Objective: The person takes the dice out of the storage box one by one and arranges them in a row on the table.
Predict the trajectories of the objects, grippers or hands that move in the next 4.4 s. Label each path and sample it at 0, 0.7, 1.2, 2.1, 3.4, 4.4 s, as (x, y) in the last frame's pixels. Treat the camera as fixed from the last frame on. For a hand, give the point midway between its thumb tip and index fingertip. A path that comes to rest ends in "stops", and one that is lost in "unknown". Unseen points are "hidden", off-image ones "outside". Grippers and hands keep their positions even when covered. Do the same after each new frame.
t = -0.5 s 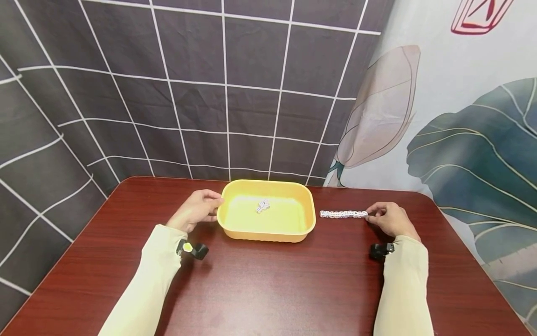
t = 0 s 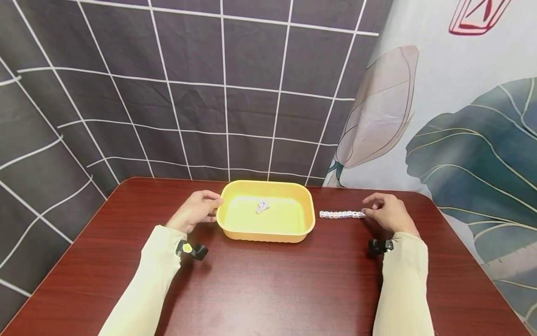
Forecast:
right hand: (368, 207) (347, 196) (327, 192) (292, 199) (269, 212) (276, 215)

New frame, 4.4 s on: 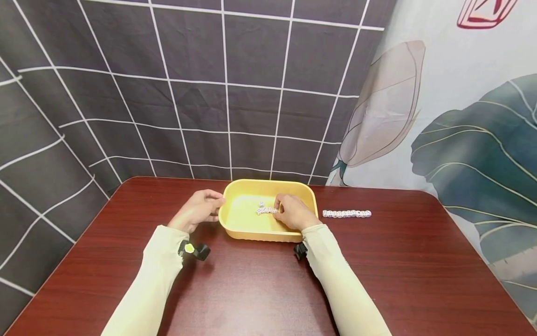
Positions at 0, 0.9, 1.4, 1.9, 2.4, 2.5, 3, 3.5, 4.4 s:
small white die: (275, 211) (278, 206) (286, 202) (294, 198) (309, 194) (313, 194) (326, 192) (340, 191) (361, 196)
right hand: (278, 214) (282, 210) (289, 206) (300, 202) (314, 198) (317, 198) (331, 196) (344, 195) (366, 200)

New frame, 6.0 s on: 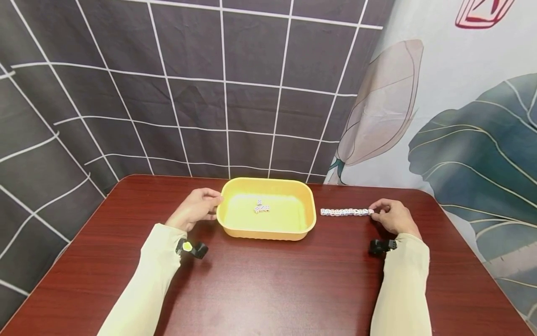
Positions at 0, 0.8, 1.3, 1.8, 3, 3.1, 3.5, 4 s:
right hand: (376, 214) (375, 207) (359, 196) (342, 191) (301, 192) (298, 193) (288, 197) (279, 204)

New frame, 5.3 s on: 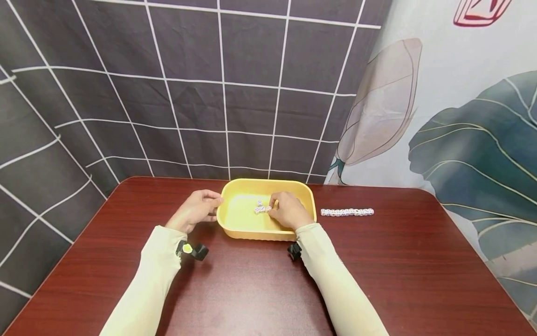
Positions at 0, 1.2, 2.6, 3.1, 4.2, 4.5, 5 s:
small white die: (268, 209) (279, 200) (312, 190) (324, 189) (353, 192) (360, 194) (372, 199)
right hand: (274, 212) (283, 204) (316, 195) (329, 194) (359, 196) (367, 198) (376, 201)

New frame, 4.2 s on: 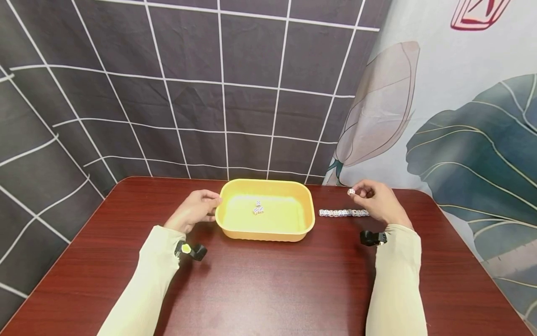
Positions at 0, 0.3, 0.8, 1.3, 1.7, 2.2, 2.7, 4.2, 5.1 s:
small white die: (351, 192) (358, 195) (369, 200) (375, 205) (375, 211) stops
right hand: (357, 196) (365, 198) (374, 202) (380, 208) (381, 214) (379, 215) (378, 209) (332, 187) (300, 191)

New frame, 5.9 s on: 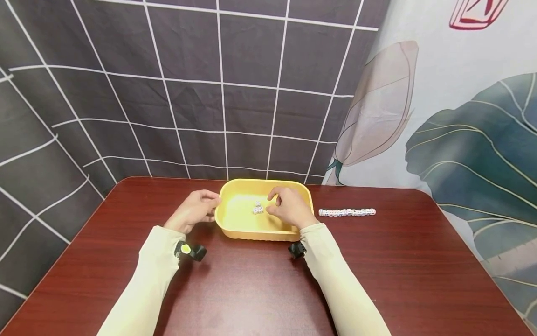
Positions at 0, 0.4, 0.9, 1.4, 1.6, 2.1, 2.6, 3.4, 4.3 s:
small white die: (260, 210) (260, 210) (261, 209) (261, 210) (263, 209) (267, 206) (276, 203) (299, 191) (323, 187)
right hand: (272, 206) (268, 210) (266, 212) (265, 213) (267, 213) (271, 209) (280, 206) (302, 195) (329, 191)

